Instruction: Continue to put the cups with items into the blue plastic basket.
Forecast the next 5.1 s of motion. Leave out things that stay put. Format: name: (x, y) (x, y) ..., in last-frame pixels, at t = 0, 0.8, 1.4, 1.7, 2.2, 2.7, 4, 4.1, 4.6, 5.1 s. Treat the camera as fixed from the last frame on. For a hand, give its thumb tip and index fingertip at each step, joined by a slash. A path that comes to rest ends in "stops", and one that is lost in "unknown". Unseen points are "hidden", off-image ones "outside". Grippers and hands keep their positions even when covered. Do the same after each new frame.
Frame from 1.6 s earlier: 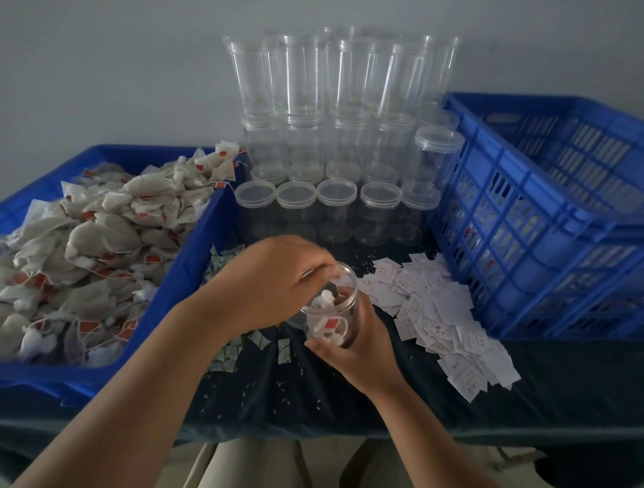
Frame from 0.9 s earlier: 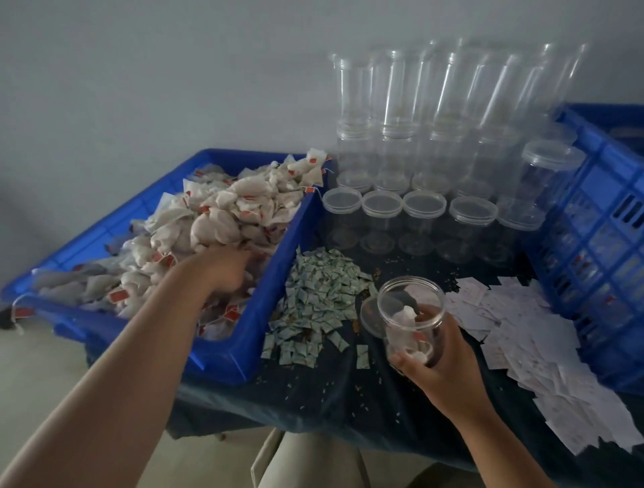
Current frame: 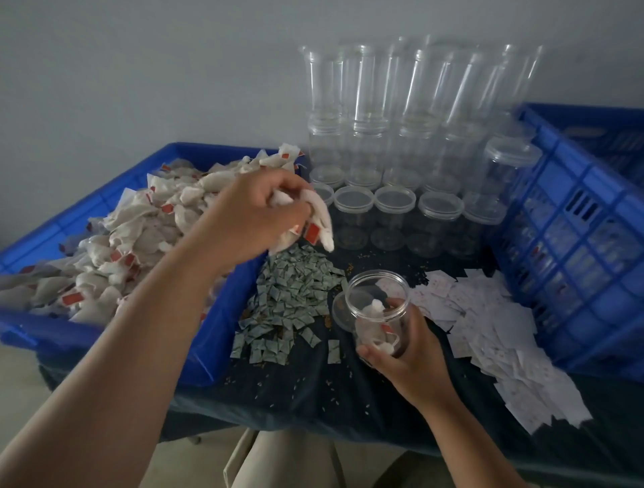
clear plastic jar: (379, 315) (385, 319) (386, 325) (379, 319) (398, 310) (393, 318) (458, 329) (459, 338) (454, 329) (433, 337)
clear plastic lid: (342, 311) (342, 311) (342, 311) (342, 311) (342, 311) (342, 311) hidden hidden (376, 303) (400, 286)
white tea bags with red tags: (305, 218) (385, 285) (385, 328) (378, 311) (399, 305) (392, 315) (458, 320) (459, 328) hidden hidden
small green sachet: (334, 351) (334, 351) (334, 351) (334, 351) (334, 347) (392, 294) hidden hidden hidden hidden
white paper label: hidden hidden hidden hidden hidden hidden (428, 281) (432, 288) (451, 320) (430, 328)
left hand: (312, 204)/(314, 194) (389, 287)/(403, 253) (356, 316)/(364, 337) (381, 265)/(399, 268) (343, 360)/(340, 344) (398, 291)/(388, 287) (456, 276)/(454, 279) (465, 307)/(468, 308) (384, 292)/(367, 277) (397, 322)/(395, 255)
right hand: (358, 346)/(382, 302) (363, 343)/(389, 302) (358, 356)/(382, 311) (361, 351)/(385, 311) (378, 329)/(402, 297) (366, 347)/(398, 305) (426, 355)/(463, 321) (425, 357)/(458, 323) (424, 359)/(461, 317) (410, 373)/(438, 326)

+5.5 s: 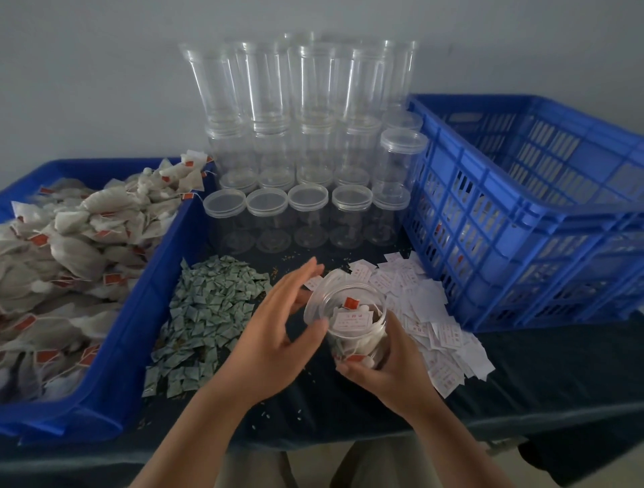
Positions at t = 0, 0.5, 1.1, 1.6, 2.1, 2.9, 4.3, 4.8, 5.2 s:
clear plastic jar: (357, 330) (356, 334) (364, 340) (356, 363) (356, 363) (371, 330) (347, 350) (544, 142) (593, 131)
clear plastic lid: (328, 297) (332, 295) (356, 316) (361, 327) (362, 330) (374, 315) (351, 327) (580, 115) (623, 99)
left hand: (324, 321)/(316, 262) (354, 291)/(353, 260) (388, 334)/(367, 280) (392, 338)/(396, 323) (401, 344)/(397, 340) (412, 327)/(384, 287) (339, 287)/(343, 269) (597, 88)/(560, 49) (571, 141)/(549, 152)
right hand: (334, 360)/(357, 307) (335, 362)/(357, 313) (335, 371)/(351, 328) (337, 369)/(346, 321) (331, 378)/(343, 324) (332, 357)/(353, 315) (321, 369)/(339, 287) (506, 168)/(538, 66) (551, 143)/(600, 88)

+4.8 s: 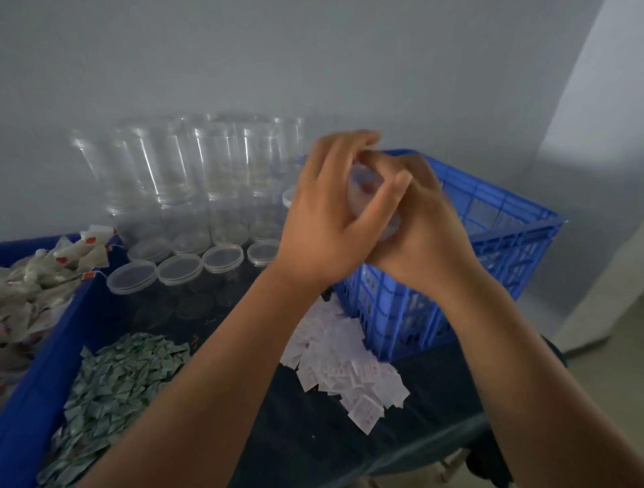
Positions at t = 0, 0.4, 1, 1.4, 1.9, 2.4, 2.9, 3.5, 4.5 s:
clear plastic jar: (374, 206) (432, 182) (435, 223) hidden hidden hidden hidden hidden hidden
clear plastic lid: (372, 196) (435, 166) hidden hidden hidden hidden hidden hidden hidden
clear plastic jar: (305, 218) (305, 218) (305, 218) (305, 218) (305, 218) (305, 218) (302, 219) (289, 213) (222, 395)
clear plastic lid: (289, 197) (289, 197) (289, 197) (289, 197) (289, 197) (289, 197) (296, 196) (283, 190) (212, 372)
left hand: (387, 172)/(367, 142) (416, 193)/(408, 200) (416, 210)/(412, 231) (414, 208)/(416, 224) (410, 205)/(414, 219) (240, 364)/(238, 363) (211, 376)/(210, 383) (218, 371)/(214, 377) (245, 404)/(219, 365)
right hand: (350, 230)/(361, 152) (406, 193)/(430, 151) (418, 226)/(426, 181) (421, 239)/(412, 227) (367, 165)/(367, 180) (286, 209)/(292, 183) (283, 209)/(305, 176) (263, 212)/(292, 172) (200, 393)/(204, 347)

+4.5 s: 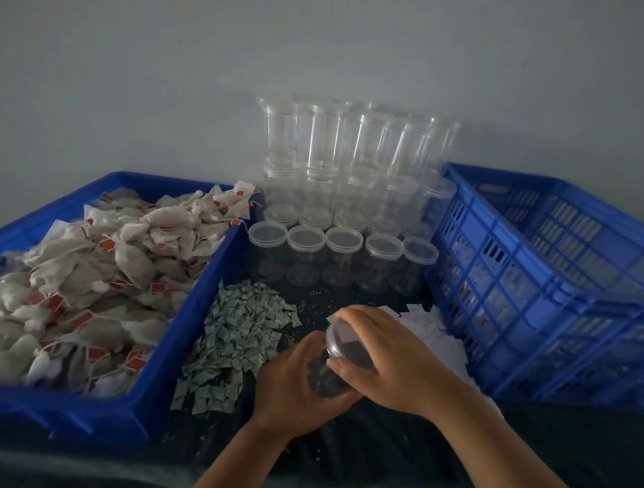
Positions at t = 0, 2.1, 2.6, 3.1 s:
clear plastic jar: (333, 367) hidden hidden (305, 331)
clear plastic lid: (348, 344) (334, 366) stops
right hand: (331, 358)/(333, 318) (151, 324)/(158, 293) (131, 329)/(121, 324) (195, 233)/(192, 229)

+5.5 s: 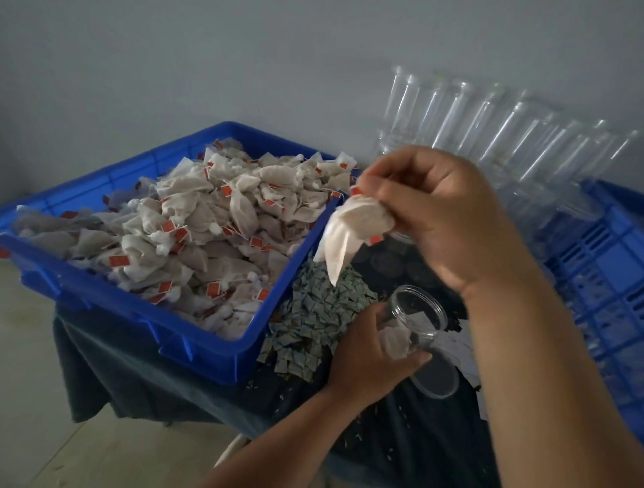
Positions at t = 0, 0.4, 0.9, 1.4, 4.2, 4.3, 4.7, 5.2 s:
white tea bags with red tags: (350, 230) (448, 273) (432, 296) (427, 321) hidden hidden hidden (408, 326)
white tea bags with red tags: hidden hidden hidden hidden (304, 258) (307, 257) (324, 250) (348, 239)
right hand: (360, 184)/(365, 175) (477, 229)/(469, 217) (448, 280)/(446, 275) (421, 304)/(419, 287) (329, 217)/(335, 219) unknown

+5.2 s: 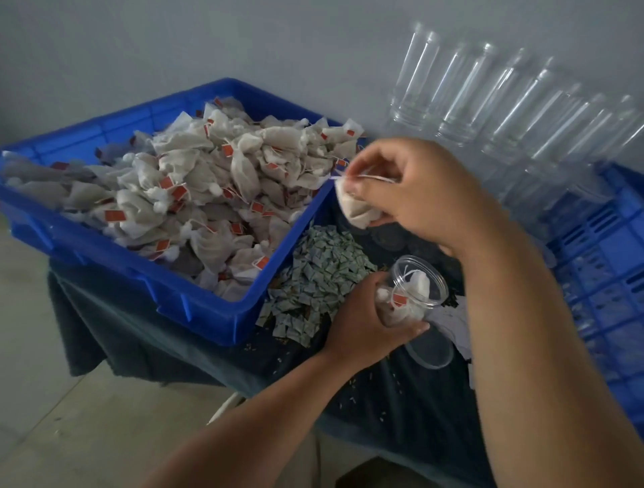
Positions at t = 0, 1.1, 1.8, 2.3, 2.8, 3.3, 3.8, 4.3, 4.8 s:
clear plastic jar: (410, 295) (395, 287) (380, 274) (381, 274) (408, 292) (405, 290) (401, 287) (406, 289) (409, 293)
white tea bags with red tags: (358, 202) (400, 283) (387, 274) (387, 272) (411, 293) (407, 290) (405, 287) (407, 289) hidden
small green sachet: hidden hidden hidden hidden (474, 245) (392, 295) (388, 292) (393, 294) hidden
white paper label: hidden hidden hidden hidden hidden hidden (455, 323) (487, 285) (416, 286)
left hand: (425, 323)/(393, 280) (417, 313)/(382, 263) (407, 295)/(375, 261) (407, 294)/(369, 260) (427, 320)/(399, 277) (426, 318)/(393, 278) (421, 312)/(386, 273) (424, 316)/(392, 278) (430, 320)/(406, 280)
right hand: (342, 181)/(346, 177) (386, 295)/(384, 287) (377, 292)/(376, 291) (378, 262)/(376, 267) (468, 244)/(473, 231) (449, 302)/(454, 291) (447, 318)/(447, 314) (495, 291)/(484, 288) (431, 273)/(408, 282)

